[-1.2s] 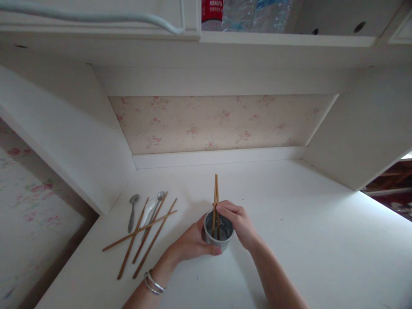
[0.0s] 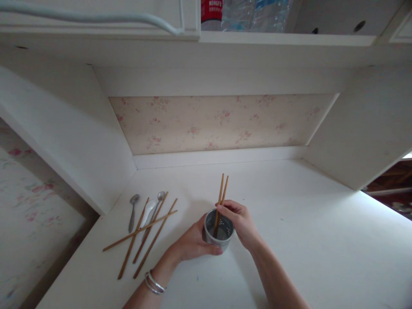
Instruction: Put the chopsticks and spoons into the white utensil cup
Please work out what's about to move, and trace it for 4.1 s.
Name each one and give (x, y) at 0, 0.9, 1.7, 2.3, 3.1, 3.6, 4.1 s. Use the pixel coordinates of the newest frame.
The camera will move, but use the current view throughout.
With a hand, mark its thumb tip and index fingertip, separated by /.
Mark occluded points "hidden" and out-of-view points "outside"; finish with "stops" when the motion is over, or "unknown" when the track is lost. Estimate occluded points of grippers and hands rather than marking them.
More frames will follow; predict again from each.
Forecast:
left hand: (223, 256)/(221, 216) (223, 256)/(221, 215) (223, 256)/(222, 216) (223, 255)/(222, 215) (222, 254)/(221, 216) (223, 254)/(222, 215) (208, 248)/(205, 212)
right hand: (218, 206)/(216, 208) (219, 206)/(216, 210) (223, 201)/(215, 205) (226, 200)/(218, 199) (220, 202)/(214, 207) (221, 202)/(212, 203) (222, 202)/(212, 206)

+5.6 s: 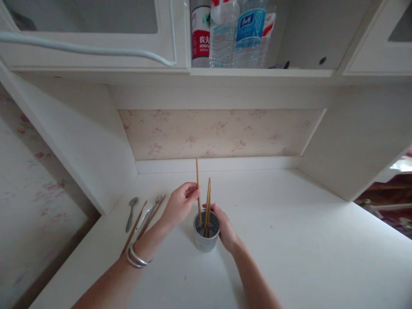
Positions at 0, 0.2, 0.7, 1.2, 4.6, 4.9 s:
white utensil cup: (207, 232) (206, 232) (205, 231) (205, 228) (206, 228) (211, 224)
wooden chopstick: (198, 193) (204, 203) stops
wooden chopstick: (150, 233) (150, 233) (150, 233) (150, 233) (151, 230) (168, 201)
left hand: (201, 190)/(200, 187) (206, 202)/(206, 201) (205, 215)/(203, 206) (212, 247)/(207, 210) (212, 250)/(205, 217) (205, 244)/(207, 221)
right hand: (215, 204)/(203, 207) (214, 204)/(202, 204) (213, 204)/(202, 206) (212, 206)/(204, 206) (152, 218)/(153, 211) (168, 194)/(165, 190)

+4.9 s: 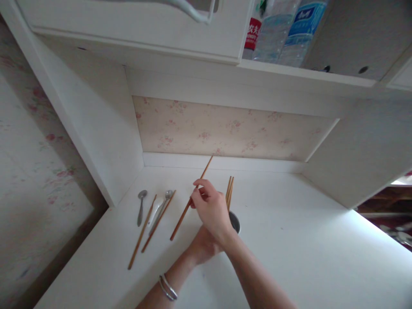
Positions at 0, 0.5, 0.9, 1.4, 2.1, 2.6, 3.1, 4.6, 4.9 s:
white utensil cup: (234, 224) (227, 227) (227, 226) (227, 227) (227, 227) (228, 228) (227, 227) (229, 232) (228, 231)
wooden chopstick: (192, 197) (251, 193) (246, 200) (232, 205) (228, 206) stops
wooden chopstick: (142, 232) (142, 232) (142, 232) (142, 232) (142, 232) (142, 232) (142, 232) (141, 217) (168, 192)
left hand: (231, 244)/(229, 221) (237, 248)/(228, 214) (238, 248)/(228, 214) (237, 248)/(227, 212) (237, 250)/(227, 213) (237, 249)/(227, 213) (236, 250)/(223, 212) (144, 215)/(142, 219) (174, 203)/(172, 200)
right hand: (196, 191)/(191, 186) (256, 189)/(252, 187) (248, 197)/(250, 188) (232, 203)/(230, 202) (228, 207)/(226, 213) (230, 207)/(226, 214) (230, 209)/(218, 209) (231, 209)/(222, 215) (231, 208)/(221, 212)

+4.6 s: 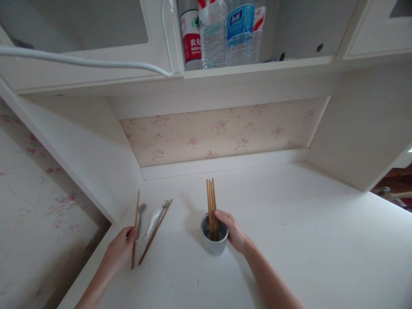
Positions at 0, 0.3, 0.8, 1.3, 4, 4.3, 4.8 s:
wooden chopstick: (136, 230) (148, 204) (200, 196) (206, 207) (201, 208) stops
wooden chopstick: (156, 232) (156, 232) (156, 232) (156, 232) (160, 211) (164, 188) (226, 195)
left hand: (137, 228)/(138, 231) (152, 213)/(154, 210) (204, 204)/(204, 202) (208, 215)/(209, 214) (209, 240)/(207, 214) (207, 235)/(212, 221) (211, 238)/(212, 217)
right hand: (215, 211)/(208, 218) (216, 210)/(207, 216) (216, 210)/(208, 211) (215, 212)/(209, 211) (151, 208)/(155, 208) (158, 189)/(156, 189) (222, 193)/(220, 195)

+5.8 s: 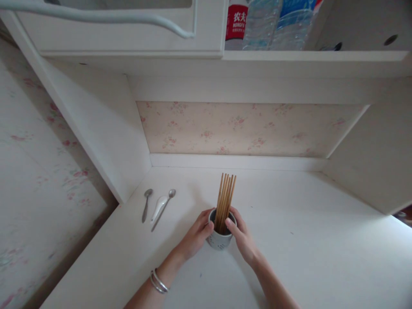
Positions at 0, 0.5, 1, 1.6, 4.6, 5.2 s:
short metal spoon: (146, 204) (146, 204) (144, 200) (211, 190) hidden (217, 214)
long metal spoon: (164, 209) (164, 209) (164, 209) hidden (206, 200) (234, 212)
left hand: (214, 222)/(221, 211) (167, 191)/(166, 193) (151, 191)/(147, 197) (209, 183)/(205, 187) (229, 243)/(224, 215) (230, 242)/(222, 211)
right hand: (227, 219)/(223, 207) (226, 221)/(223, 209) (228, 220)/(223, 208) (227, 220)/(223, 209) (210, 194)/(207, 202) (231, 214)/(231, 221)

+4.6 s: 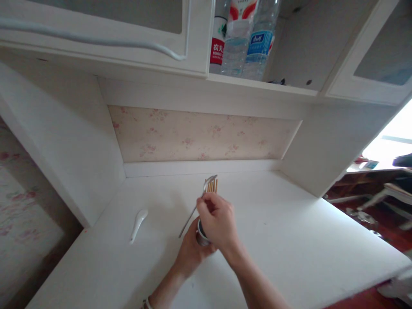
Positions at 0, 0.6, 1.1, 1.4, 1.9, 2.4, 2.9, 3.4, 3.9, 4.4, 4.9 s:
white utensil cup: (203, 234) (209, 231) (211, 232) (214, 233) (213, 233) (213, 233) (213, 234) (215, 235) (213, 233) (242, 198) hidden
long metal spoon: (196, 206) (220, 213) stops
white ceramic spoon: (138, 224) (138, 224) (138, 224) (138, 224) (145, 216) (164, 205) (224, 206) (234, 223) (249, 187) stops
left hand: (219, 244)/(212, 218) (220, 242)/(209, 215) (221, 244)/(211, 216) (211, 252)/(201, 219) (148, 219)/(142, 219) (161, 201)/(160, 204) (209, 206)/(207, 204) (210, 223)/(206, 217) (192, 218)/(182, 231) (195, 226)/(184, 236) (195, 226)/(185, 237)
right hand: (201, 200)/(198, 207) (218, 216)/(218, 223) (216, 223)/(213, 211) (216, 231)/(211, 214) (216, 232)/(210, 214) (216, 232)/(210, 214) (216, 232)/(210, 214) (216, 234)/(210, 216) (210, 254)/(209, 216) (234, 202)/(239, 192) unknown

